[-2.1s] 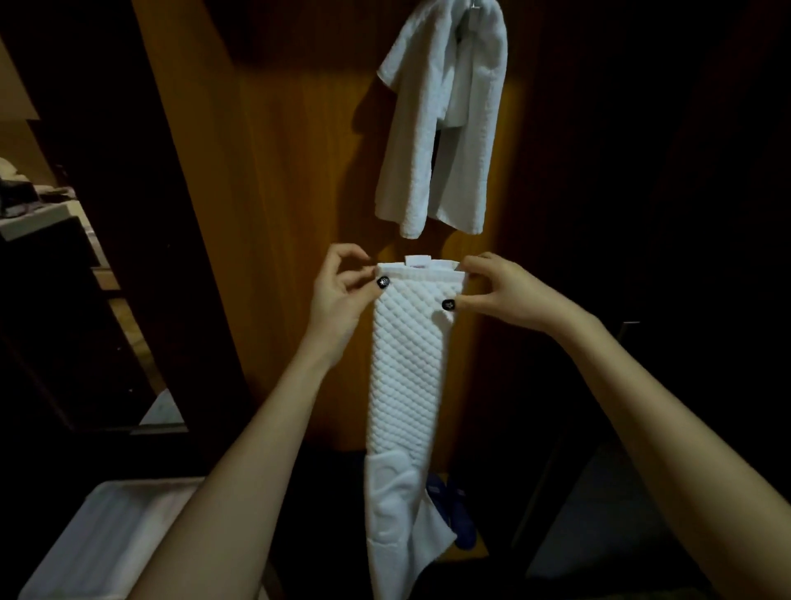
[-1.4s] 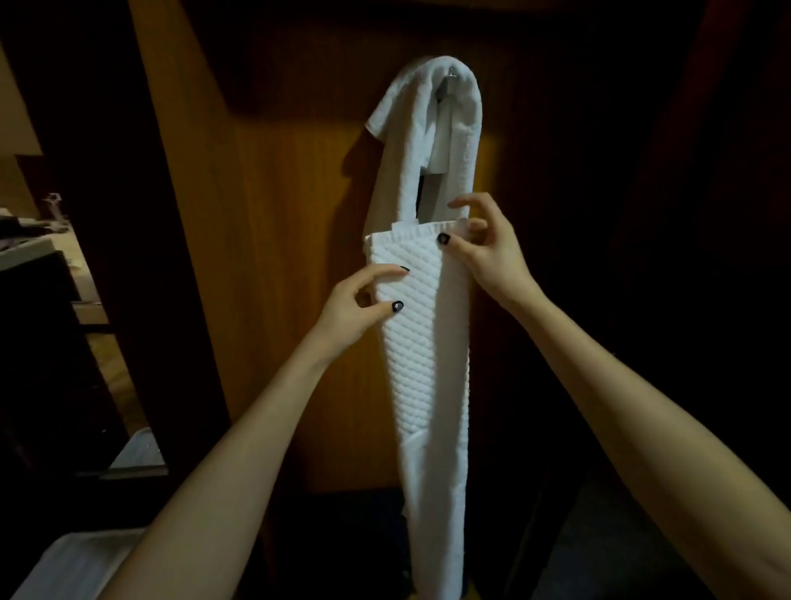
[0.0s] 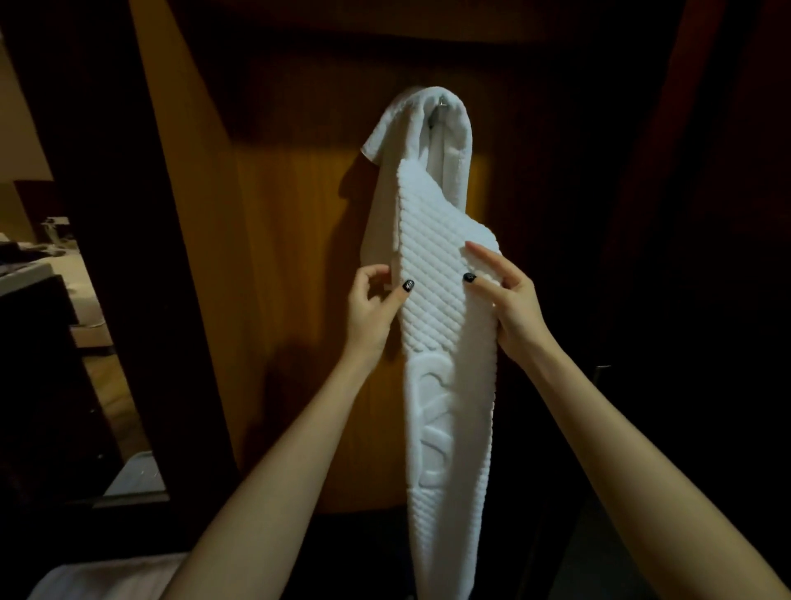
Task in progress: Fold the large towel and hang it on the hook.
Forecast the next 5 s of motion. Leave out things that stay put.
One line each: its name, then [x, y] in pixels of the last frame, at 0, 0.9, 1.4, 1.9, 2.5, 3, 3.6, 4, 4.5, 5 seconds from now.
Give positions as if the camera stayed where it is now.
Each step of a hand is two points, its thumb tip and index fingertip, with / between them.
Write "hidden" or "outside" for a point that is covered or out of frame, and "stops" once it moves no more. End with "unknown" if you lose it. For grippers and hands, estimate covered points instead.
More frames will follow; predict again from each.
white diamond-quilted towel: [447, 402] [452, 430] [435, 447] [465, 454] [463, 440] [437, 448] [456, 420] [478, 408] [491, 404] [493, 406]
left hand: [407, 287]/[392, 272] [437, 299]/[422, 253] [443, 300]/[433, 278] [422, 335]/[411, 340] [445, 340]/[445, 342] [447, 324]/[458, 316] [426, 352]/[406, 316] [418, 361]/[418, 354] [456, 376]/[453, 404] [449, 392]/[435, 410]
right hand: [461, 278]/[464, 246] [461, 297]/[483, 233] [477, 337]/[483, 301] [480, 340]/[480, 311] [488, 324]/[492, 294] [498, 343]/[513, 303] [474, 315]/[466, 281] [519, 298]/[516, 262] [535, 292]/[533, 254] [527, 298]/[526, 260]

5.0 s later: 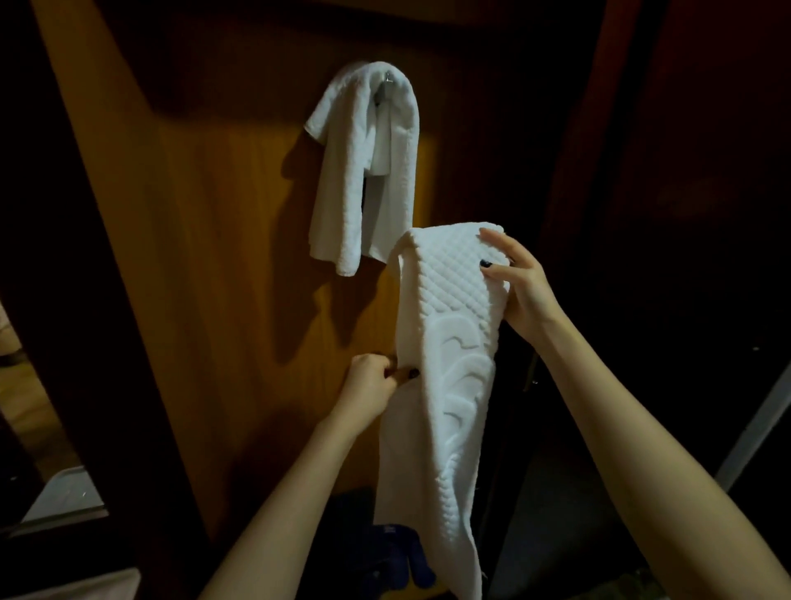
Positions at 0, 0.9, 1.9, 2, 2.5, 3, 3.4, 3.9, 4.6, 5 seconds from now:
white diamond-quilted towel: [450, 377] [456, 356] [452, 320] [447, 310] [402, 221] [368, 77] [361, 26] [367, 60] [387, 61] [384, 60]
left hand: [407, 369]/[394, 387] [405, 384]/[410, 361] [384, 369]/[389, 370] [378, 358]/[379, 344] [318, 251]/[321, 246] [279, 107]/[277, 88] [278, 23]/[280, 16] [306, 71]/[312, 77] [345, 204]/[350, 175] [319, 217]/[328, 189]
right hand: [477, 273]/[475, 236] [522, 246]/[529, 210] [549, 242]/[557, 210] [551, 237]/[561, 205] [532, 158]/[545, 132] [516, 34]/[538, 14] [489, 16]/[495, 2] [463, 91]/[461, 93] [421, 202]/[427, 171] [443, 222]/[435, 195]

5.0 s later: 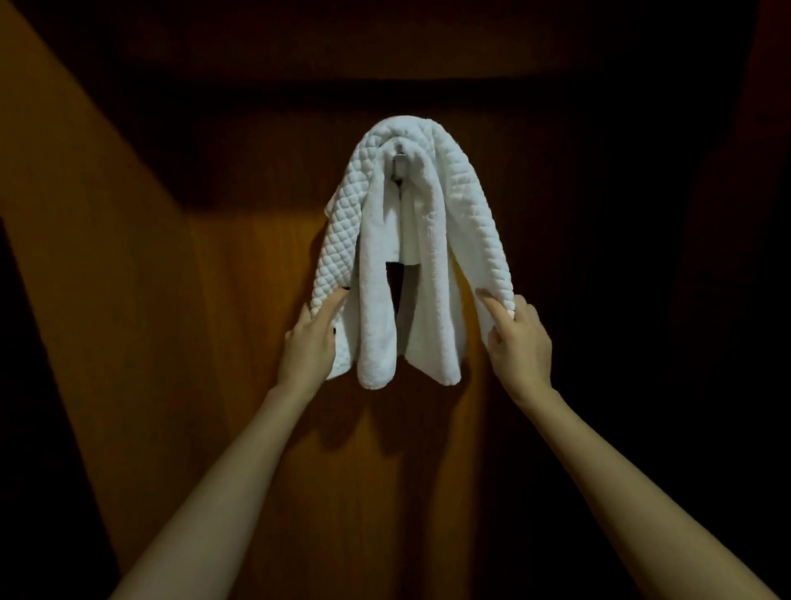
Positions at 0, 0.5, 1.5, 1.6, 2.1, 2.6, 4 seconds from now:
white diamond-quilted towel: [400, 130] [423, 124] [420, 134] [430, 143] [196, 506] stops
left hand: [329, 320]/[341, 286] [398, 315]/[361, 264] [393, 245]/[368, 174] [384, 302]/[368, 247] outside unknown
right hand: [497, 326]/[483, 290] [442, 337]/[444, 286] [427, 242]/[445, 169] [440, 289]/[447, 229] outside unknown

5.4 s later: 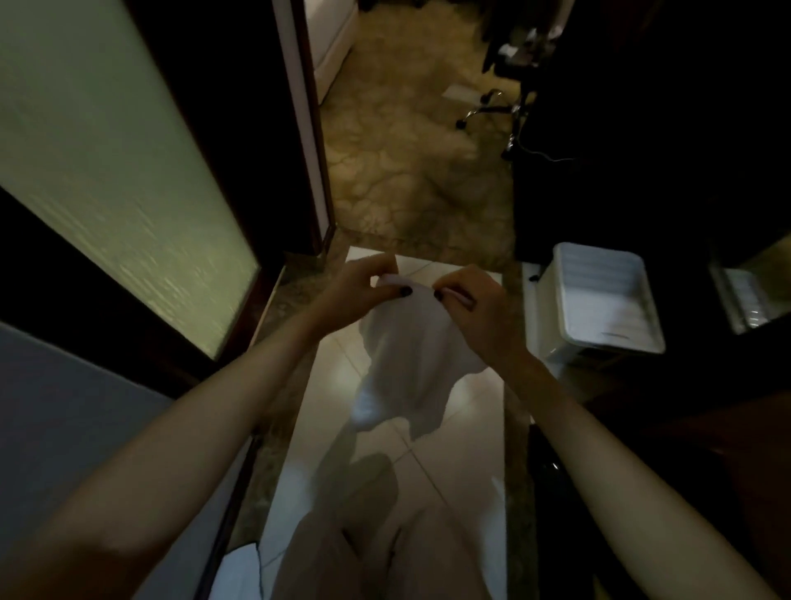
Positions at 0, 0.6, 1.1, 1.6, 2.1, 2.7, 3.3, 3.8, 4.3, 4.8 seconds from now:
white waffle-textured towel: [412, 353] [782, 333] outside outside outside outside outside outside outside outside
left hand: [405, 286]/[398, 287] [646, 245]/[629, 227] [693, 357]/[694, 348] [749, 421]/[737, 430] outside unknown
right hand: [449, 294]/[442, 294] outside outside unknown

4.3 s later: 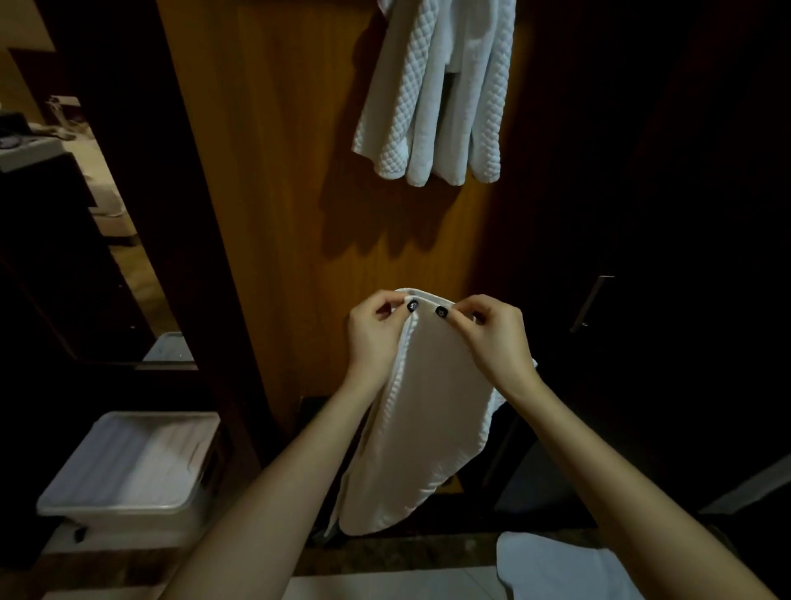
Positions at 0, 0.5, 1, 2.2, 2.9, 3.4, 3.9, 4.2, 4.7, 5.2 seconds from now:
white waffle-textured towel: [420, 427] [396, 425] [405, 434] [443, 458] [419, 477] [411, 466] [369, 429] [390, 414] [446, 380] [462, 339]
left hand: [407, 303]/[413, 300] [378, 275]/[380, 268] [335, 284]/[339, 282] [415, 332]/[430, 323] [438, 323]/[437, 315] [407, 316]/[399, 293] [364, 264]/[343, 245] [355, 234]/[349, 224] [425, 236]/[430, 225] [454, 157]/[474, 122]
right hand: [445, 307]/[447, 319] [473, 390]/[482, 390] [510, 324]/[522, 336] [521, 350]/[505, 345] [452, 335]/[456, 327] [431, 323]/[441, 309] [421, 306]/[445, 307] [441, 243]/[445, 234] [500, 156]/[532, 55] [539, 117]/[521, 106]

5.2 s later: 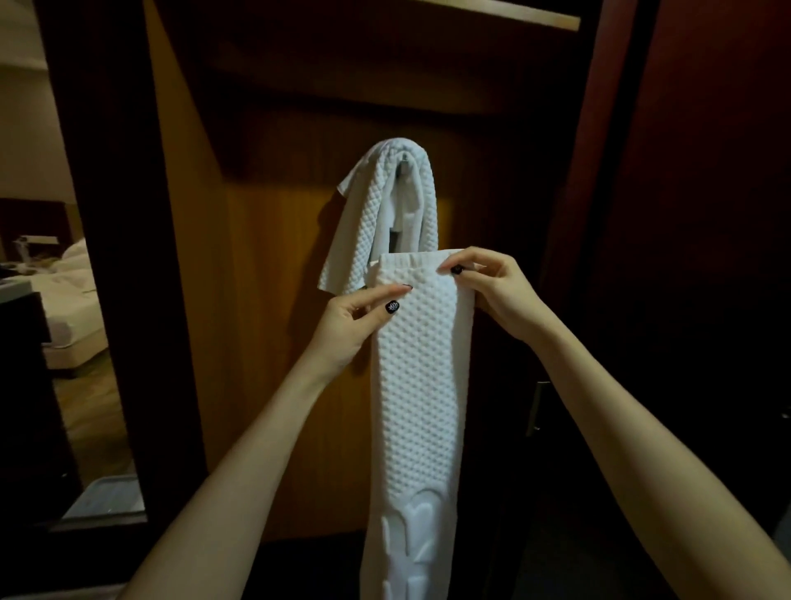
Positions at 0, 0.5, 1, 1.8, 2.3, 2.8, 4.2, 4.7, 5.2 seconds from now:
white waffle-textured towel: [418, 452] [424, 429] [407, 443] [425, 467] [439, 464] [426, 435] [473, 436] [452, 464] [448, 478]
left hand: [397, 306]/[408, 284] [424, 267]/[423, 222] [384, 256]/[345, 216] [395, 383]/[368, 349] [400, 392]/[381, 352] [378, 425]/[388, 414] [451, 415]/[422, 387] [435, 330]/[431, 315] [437, 330]/[435, 317]
right hand: [454, 276]/[439, 272] [467, 323]/[459, 285] [423, 346]/[421, 317] [451, 343]/[452, 310] [456, 328]/[457, 295] [462, 301]/[467, 267] [491, 299]/[492, 265] [481, 328]/[480, 292] [480, 345]/[492, 290]

